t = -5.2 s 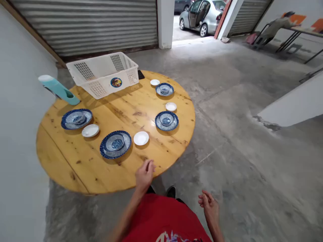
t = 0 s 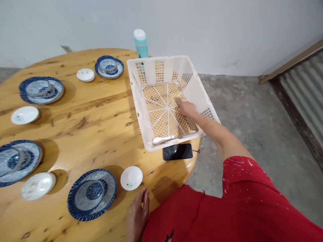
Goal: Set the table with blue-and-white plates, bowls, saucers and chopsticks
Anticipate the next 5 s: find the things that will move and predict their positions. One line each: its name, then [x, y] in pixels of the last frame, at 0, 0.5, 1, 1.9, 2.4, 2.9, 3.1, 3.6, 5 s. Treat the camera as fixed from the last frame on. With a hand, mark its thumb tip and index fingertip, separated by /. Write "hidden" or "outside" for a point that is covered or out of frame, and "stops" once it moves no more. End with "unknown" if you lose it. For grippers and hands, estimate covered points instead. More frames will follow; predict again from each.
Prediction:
bunch of wooden chopsticks: [186, 114] [185, 115] [186, 115] [200, 78] [180, 173] [166, 176] [159, 167] [134, 190] outside
left hand: [148, 193]/[148, 190] [146, 193]/[147, 189] [146, 194]/[147, 189] [148, 194]/[149, 190] [174, 183]/[171, 168] unknown
right hand: [179, 110]/[182, 106] [179, 116]/[182, 110] [180, 114]/[184, 106] [203, 71]/[191, 79] [157, 178]/[163, 180] [153, 179]/[161, 182] [144, 182]/[154, 184] [126, 197]/[131, 197] outside

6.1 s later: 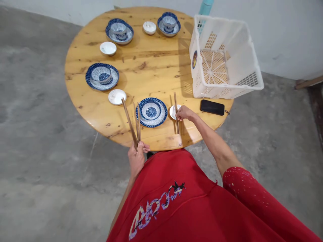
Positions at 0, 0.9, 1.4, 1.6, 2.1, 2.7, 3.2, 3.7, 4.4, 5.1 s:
bunch of wooden chopsticks: [134, 126] [133, 127] [133, 127] [133, 127] [138, 124] [122, 134] [48, 178] [41, 186] [4, 111] outside
pair of wooden chopsticks: hidden hidden hidden hidden hidden [125, 135] [117, 129] [120, 127] [102, 100] [107, 96]
left hand: [142, 142]/[144, 144] [141, 142]/[143, 145] [141, 143]/[142, 145] [140, 143]/[142, 145] [143, 141]/[145, 145] [127, 151]/[136, 153] [78, 186]/[89, 183] [67, 191]/[79, 189] [24, 130]/[36, 133] [9, 107]/[20, 113]
right hand: [176, 117]/[177, 117] [176, 113]/[177, 115] [178, 114]/[177, 116] [178, 114]/[177, 116] [173, 109]/[175, 112] [124, 139]/[134, 142] [118, 131]/[121, 133] [120, 131]/[123, 133] [106, 101]/[108, 103] [112, 99]/[109, 98]

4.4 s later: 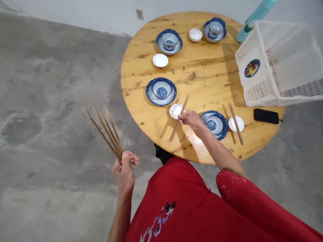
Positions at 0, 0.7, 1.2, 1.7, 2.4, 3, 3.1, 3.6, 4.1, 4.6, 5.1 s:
bunch of wooden chopsticks: [108, 136] [92, 111] [91, 101] [90, 101] [90, 103] [90, 103] [89, 104] [89, 105] [88, 105] [95, 97] [88, 100]
pair of wooden chopsticks: [179, 118] [176, 112] stops
left hand: [126, 154]/[132, 156] [104, 131]/[109, 135] [99, 122]/[104, 126] [98, 121]/[103, 126] [98, 123]/[103, 127] [97, 123]/[102, 128] [97, 124]/[102, 128] [97, 124]/[102, 129] [96, 124]/[101, 129] [97, 119]/[103, 125] [81, 118]/[93, 127]
right hand: [178, 117]/[181, 119] [175, 113]/[176, 113] [174, 112]/[173, 112] unknown

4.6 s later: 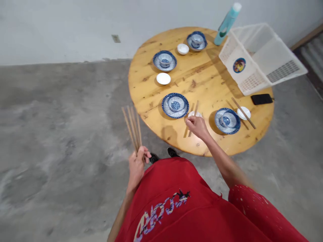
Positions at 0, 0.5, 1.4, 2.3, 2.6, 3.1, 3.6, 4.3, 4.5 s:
bunch of wooden chopsticks: [134, 130] [133, 134] [111, 104] [123, 62] [122, 51] [128, 47] [138, 46] [148, 40] [149, 41]
pair of wooden chopsticks: hidden [136, 133] [119, 100] [141, 72] [141, 74] [150, 75] [160, 71] [163, 75] [164, 77]
left hand: [144, 148]/[147, 151] [136, 152]/[143, 156] [111, 117]/[116, 124] [118, 71]/[119, 77] [114, 57]/[114, 64] [117, 51]/[116, 57] [127, 48]/[125, 54] [136, 41]/[133, 46] [138, 41]/[135, 47]
right hand: [186, 121]/[185, 125] [131, 137]/[137, 141] [111, 104]/[116, 109] [138, 73]/[139, 75] [138, 74]/[138, 77] [143, 77]/[141, 79] [155, 75]/[153, 73] [158, 79]/[156, 79] [160, 79]/[159, 83]

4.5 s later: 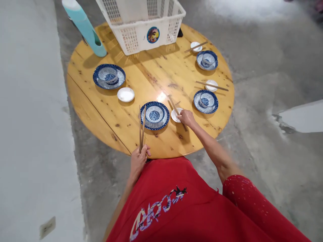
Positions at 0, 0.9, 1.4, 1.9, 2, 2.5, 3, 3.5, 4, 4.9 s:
bunch of wooden chopsticks: [142, 130] [142, 127] [142, 126] [142, 127] [142, 127] [145, 126] [153, 126] [139, 120] [127, 124] [108, 118]
left hand: [147, 145]/[149, 150] [146, 143]/[149, 148] [146, 143]/[148, 148] [145, 143]/[148, 148] [145, 143]/[148, 148] [149, 143]/[151, 147] [154, 146]/[157, 153] [103, 157]/[110, 154] [92, 191]/[98, 188] [82, 143]/[91, 140]
right hand: [179, 117]/[180, 118] [178, 117]/[180, 118] [179, 117]/[180, 118] [179, 115]/[179, 117] [178, 115]/[179, 117] [170, 119]/[171, 122] [148, 134]/[148, 135] [131, 127]/[131, 125] [125, 128]/[128, 131] [97, 116]/[105, 120]

